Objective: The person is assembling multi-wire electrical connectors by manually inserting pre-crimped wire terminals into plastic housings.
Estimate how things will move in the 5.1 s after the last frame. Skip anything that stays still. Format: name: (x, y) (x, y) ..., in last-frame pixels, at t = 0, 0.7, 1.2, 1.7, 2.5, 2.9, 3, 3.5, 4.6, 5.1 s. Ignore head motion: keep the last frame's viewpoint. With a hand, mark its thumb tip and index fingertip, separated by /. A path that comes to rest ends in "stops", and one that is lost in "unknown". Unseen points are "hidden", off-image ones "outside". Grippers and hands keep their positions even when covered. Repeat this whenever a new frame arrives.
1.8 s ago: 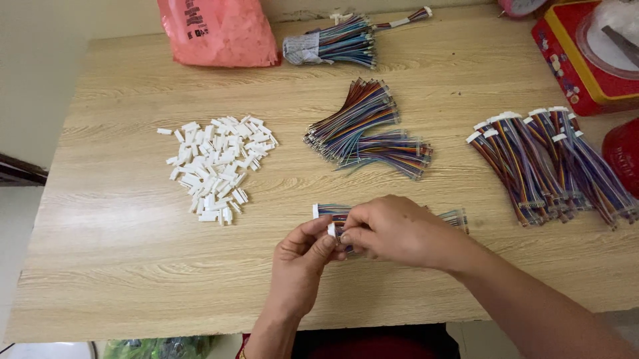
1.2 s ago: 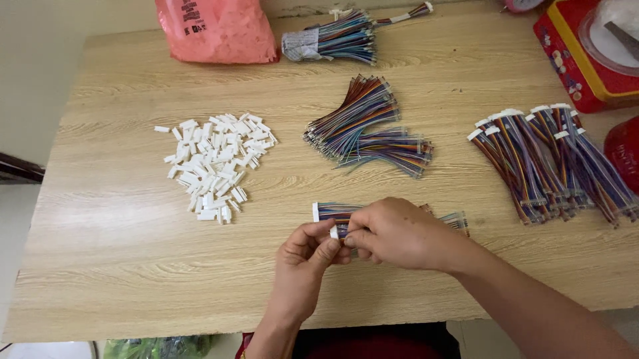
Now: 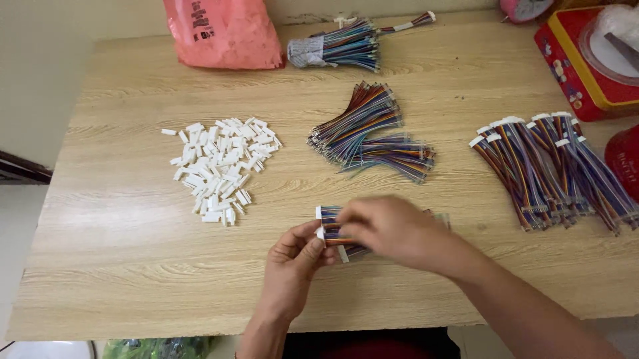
multicolored wire harness with white connector: (379, 231) (362, 226) (354, 227) (351, 233) (347, 239) (348, 241) (347, 240) (350, 244) (363, 242) (366, 243)
left hand: (318, 242)/(321, 225) (299, 227)/(300, 222) (354, 235)/(343, 219) (313, 222)/(322, 224) (331, 230)/(338, 231) (315, 225)/(333, 226) (309, 221)/(331, 225) (332, 232)/(340, 234) (325, 235)/(335, 238) (326, 236)/(335, 239)
right hand: (344, 233)/(341, 222) (384, 204)/(381, 209) (373, 222)/(367, 227) (389, 222)/(380, 225) (342, 232)/(344, 226) (346, 233)/(351, 236) (348, 233)/(354, 238) (342, 234)/(345, 237) (352, 237)/(363, 239) (350, 236)/(362, 240)

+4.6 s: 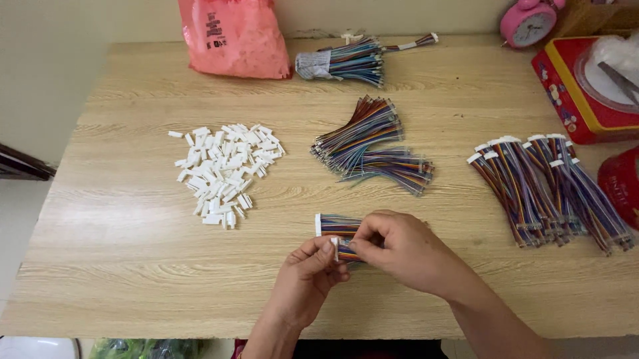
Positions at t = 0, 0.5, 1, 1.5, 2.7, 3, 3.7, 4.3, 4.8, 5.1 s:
multicolored wire harness with white connector: (364, 251) (366, 252) (373, 251) (383, 254) (381, 255) (380, 249) (380, 251) (381, 250) (386, 252) (379, 252)
left hand: (326, 243)/(336, 247) (327, 245)/(336, 248) (329, 245)/(340, 242) (336, 246)/(347, 243) (340, 252)/(348, 249) (332, 244)/(340, 247) (328, 245)/(337, 245) (334, 248)/(343, 246) (346, 256)/(351, 260) (337, 255)/(345, 256)

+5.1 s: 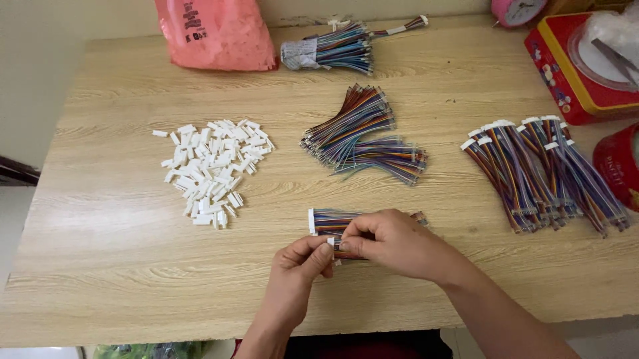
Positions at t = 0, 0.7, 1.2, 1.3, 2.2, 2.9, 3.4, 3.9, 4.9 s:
multicolored wire set with crimped ends: hidden hidden hidden hidden (361, 65) (298, 215) (299, 219) (301, 220) (306, 222)
left hand: (329, 249)/(337, 249) (327, 245)/(336, 247) (318, 241)/(309, 226) (317, 245)/(313, 230) (335, 238)/(333, 225) (325, 231)/(333, 233) (328, 235)/(340, 238) (317, 233)/(330, 240) (314, 228)/(324, 235)
right hand: (344, 246)/(347, 249) (335, 240)/(342, 242) (405, 121)/(407, 118) (391, 108)/(397, 102) (435, 62)/(442, 38) (349, 233)/(342, 241) (354, 242)/(344, 243) (360, 241)/(350, 246) (363, 241)/(357, 248)

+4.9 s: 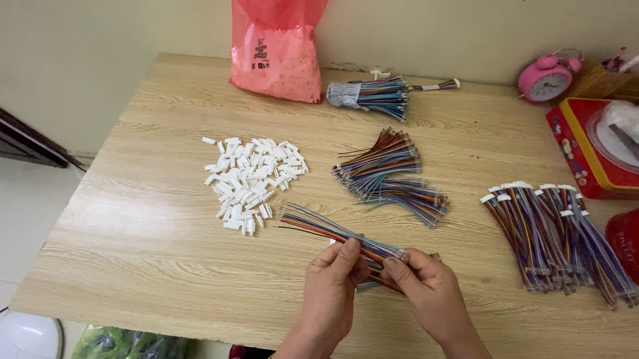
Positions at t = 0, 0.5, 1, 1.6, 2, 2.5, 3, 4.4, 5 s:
multicolored wire set with crimped ends: (342, 236) (373, 248) (375, 257) (374, 257) (379, 259) (381, 259) (383, 260) (386, 255) (391, 261)
white plastic connector housing: hidden hidden hidden hidden hidden hidden hidden (343, 247) (356, 258)
left hand: (351, 242)/(359, 250) (309, 226)/(318, 228) (339, 235)/(345, 244) (353, 245)/(359, 251) (343, 246)/(359, 249) (354, 254)/(361, 248) (354, 252)/(364, 250) (331, 245)/(337, 243) (345, 252)/(356, 251)
right hand: (391, 263)/(383, 269) (419, 271)/(413, 281) (389, 264)/(387, 252) (362, 258)/(353, 253) (366, 260)/(365, 267) (368, 262)/(366, 269) (366, 258)/(359, 263) (369, 252)/(364, 259) (367, 258)/(362, 265)

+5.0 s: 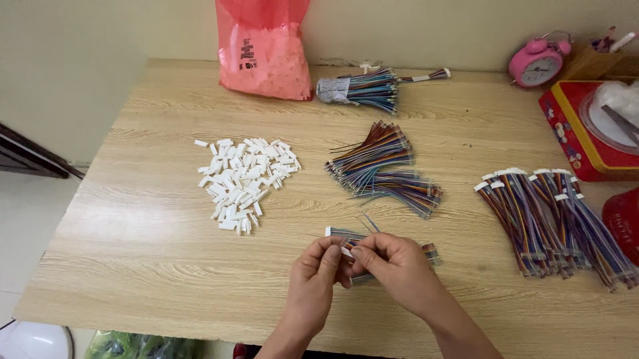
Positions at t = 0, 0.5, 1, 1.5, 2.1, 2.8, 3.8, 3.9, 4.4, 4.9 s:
multicolored wire set with crimped ends: (381, 253) (384, 256) (383, 261) (385, 262) (388, 264) (388, 264) (391, 266) (391, 267) (396, 269) (413, 271)
left hand: (336, 247)/(347, 245) (334, 246)/(340, 233) (337, 249)/(346, 231) (340, 252)/(350, 235) (347, 254)/(360, 256) (350, 252)/(360, 257) (340, 251)/(347, 236) (342, 253)/(349, 237) (342, 254)/(351, 240) (348, 259)/(350, 243)
right hand: (357, 252)/(353, 258) (364, 252)/(362, 262) (364, 262)/(366, 272) (365, 263)/(370, 275) (366, 260)/(368, 271) (364, 259)/(366, 269) (367, 265)/(373, 276) (367, 265)/(373, 276) (367, 266)/(377, 275) (369, 266)/(376, 267)

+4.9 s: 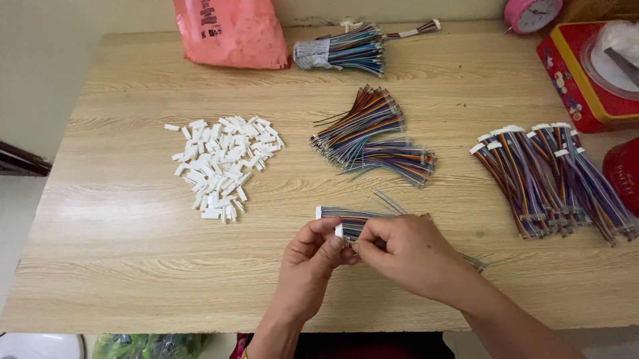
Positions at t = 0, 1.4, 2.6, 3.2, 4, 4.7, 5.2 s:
multicolored wire set with crimped ends: (404, 247) (409, 248) (418, 245) (406, 231) (343, 217) (349, 226) (347, 228)
left hand: (336, 240)/(338, 223) (339, 241)/(343, 223) (348, 247)/(349, 229) (337, 235)/(341, 220) (281, 224)/(282, 210) (363, 235)/(359, 226) (360, 232)/(364, 235)
right hand: (357, 246)/(366, 246) (355, 246)/(363, 248) (363, 245)/(368, 248) (351, 241)/(360, 242) (387, 211)/(388, 218) (376, 223)/(371, 230) (371, 228)/(367, 237)

